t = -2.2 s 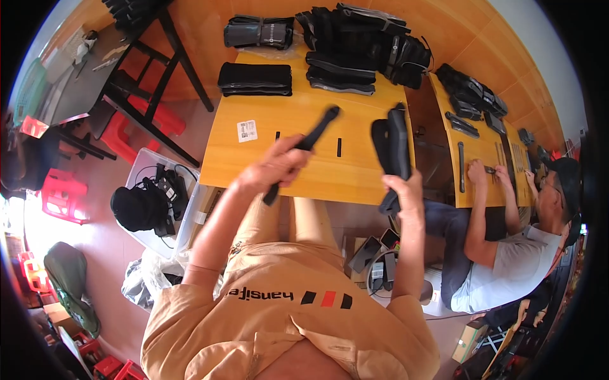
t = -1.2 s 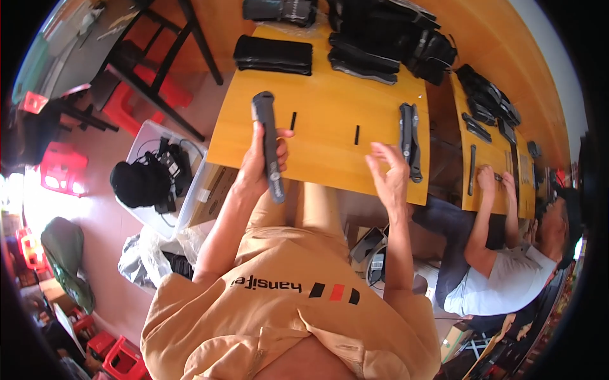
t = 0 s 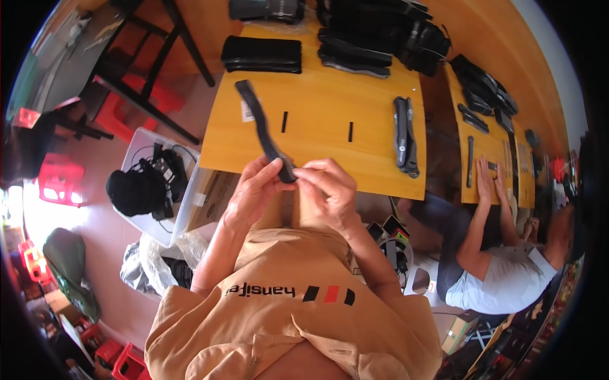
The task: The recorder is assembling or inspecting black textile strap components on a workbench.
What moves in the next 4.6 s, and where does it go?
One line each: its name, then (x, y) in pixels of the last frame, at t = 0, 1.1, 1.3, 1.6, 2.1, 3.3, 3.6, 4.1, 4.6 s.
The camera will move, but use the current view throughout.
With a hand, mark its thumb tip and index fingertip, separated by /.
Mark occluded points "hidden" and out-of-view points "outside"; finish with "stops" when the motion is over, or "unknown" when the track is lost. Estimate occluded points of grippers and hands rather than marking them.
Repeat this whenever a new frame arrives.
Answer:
stack of gray straps: (263, 131) (279, 129) (279, 130) (281, 143) (305, 143) (319, 146) (321, 146) (317, 144) (325, 157)
left hand: (275, 159)/(288, 158) (299, 158)/(304, 159) (298, 158)/(306, 162) (304, 164)/(287, 185) (306, 177)/(291, 178) (312, 178)/(306, 189) (309, 171)/(305, 189) (310, 162)/(304, 188) (316, 172)/(296, 203)
right hand: (305, 178)/(300, 169) (316, 175)/(315, 169) (317, 174)/(317, 169) (319, 175)/(319, 173) (310, 177)/(311, 176) (326, 174)/(330, 183) (326, 171)/(329, 184) (315, 170)/(325, 181) (345, 151)/(352, 177)

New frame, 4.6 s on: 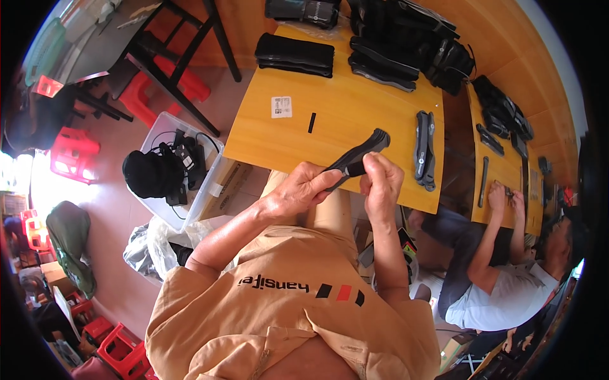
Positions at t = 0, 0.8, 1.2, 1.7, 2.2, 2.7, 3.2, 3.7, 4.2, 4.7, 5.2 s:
stack of gray straps: (349, 159) (267, 171) (263, 126) stops
gray strap with white logo: (356, 168) (451, 103) (409, 97) (368, 160) (342, 170) (345, 162) (342, 127) (342, 120) stops
left hand: (341, 172)/(318, 200) (221, 185)/(212, 215) (249, 149)/(260, 173) (259, 148)/(257, 153) (345, 179)/(340, 180) (329, 162)/(326, 164) (322, 120)/(318, 122) (321, 112)/(317, 111) (317, 113)/(313, 110) stops
right hand: (369, 154)/(373, 181) (486, 105)/(481, 117) (446, 106)/(439, 103) (398, 156)/(389, 150) (376, 182)/(370, 170) (372, 172)/(373, 175) (375, 137)/(376, 138) (375, 129)/(376, 132) stops

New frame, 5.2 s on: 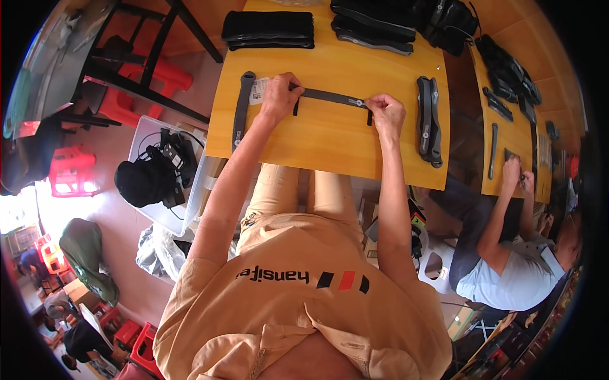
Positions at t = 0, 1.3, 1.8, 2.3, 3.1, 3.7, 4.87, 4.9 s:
stack of gray straps: (241, 112) (241, 112) (241, 112) (241, 112) (241, 112) (214, 118) (252, 130) (252, 130)
left hand: (301, 89)/(297, 85) (293, 90)/(294, 78) (290, 92)/(291, 78) (308, 106)/(304, 81) (296, 112)/(280, 79) (233, 128)/(226, 129) (278, 154)/(288, 146) (279, 154)/(288, 146)
right hand: (367, 100)/(370, 103) (374, 103)/(374, 102) (377, 105)/(376, 103) (367, 115)/(373, 103) (362, 124)/(370, 103) (373, 127)/(374, 119) (308, 166)/(307, 159) (308, 168)/(307, 161)

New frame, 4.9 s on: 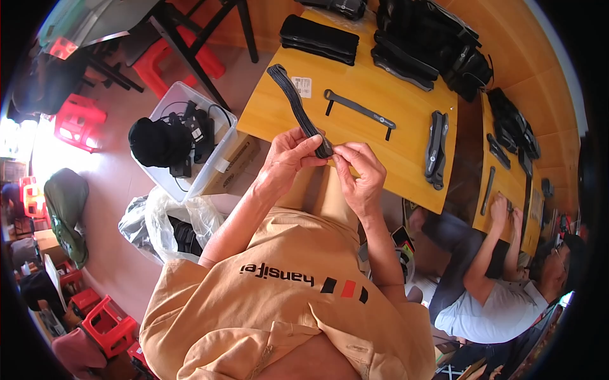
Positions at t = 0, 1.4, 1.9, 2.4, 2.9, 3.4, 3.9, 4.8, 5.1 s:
stack of gray straps: (298, 110) (307, 110) (307, 109) (309, 102) (310, 109) (327, 117) (339, 121) (373, 152) (377, 179)
gray strap with white logo: hidden hidden hidden hidden hidden hidden hidden (387, 143) (430, 133)
left hand: (316, 136)/(324, 134) (331, 146)/(332, 141) (336, 151)/(334, 138) (334, 158)/(334, 137) (329, 155)/(332, 143) (329, 170)/(336, 157) (325, 157)/(336, 159) (353, 180)/(364, 182) (344, 204)/(352, 209)
right hand: (338, 154)/(339, 146) (343, 163)/(343, 154) (345, 159)/(346, 153) (340, 157)/(343, 154) (335, 161)/(338, 153) (352, 151)/(353, 151) (333, 157)/(339, 144) (409, 122)/(407, 142) (465, 105)/(458, 115)

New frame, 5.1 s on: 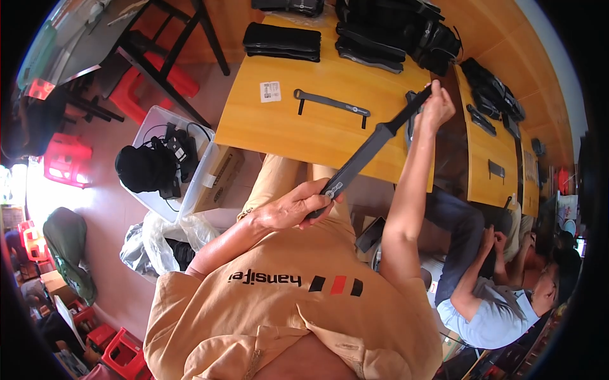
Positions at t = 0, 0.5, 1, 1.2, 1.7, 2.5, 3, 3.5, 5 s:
stack of gray straps: (354, 167) (252, 116) (263, 113) (270, 96) stops
gray strap with white logo: (405, 114) (434, 94) (375, 134) (354, 147) (329, 132) (330, 111) stops
left hand: (327, 198)/(336, 202) (253, 138)/(260, 137) (258, 135)/(249, 125) (294, 126)/(284, 102) (310, 126)/(306, 126) (296, 101)/(295, 102) stops
right hand: (436, 80)/(431, 91) (462, 93)/(455, 94) (419, 141)/(411, 137) (379, 152)/(376, 149) (366, 138)/(367, 137) (366, 122)/(368, 119) stops

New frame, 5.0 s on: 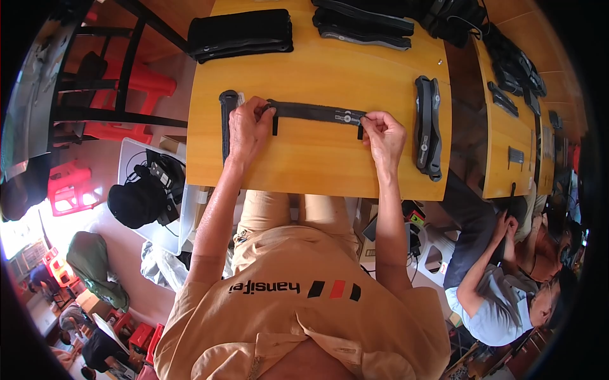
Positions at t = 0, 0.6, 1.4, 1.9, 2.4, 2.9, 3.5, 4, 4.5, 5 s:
left hand: (272, 109)/(265, 108) (272, 109)/(265, 107) (272, 107)/(265, 106) (273, 106)/(266, 104) (273, 106)/(266, 103) (274, 106)/(266, 104) (265, 102)/(256, 101) (329, 142)/(320, 102) (319, 146)/(302, 103) (323, 146)/(314, 104)
right hand: (364, 118)/(365, 117) (365, 116)/(365, 117) (363, 116)/(365, 116) (374, 114)/(375, 114) (378, 123)/(381, 119) (358, 128)/(359, 115) unknown

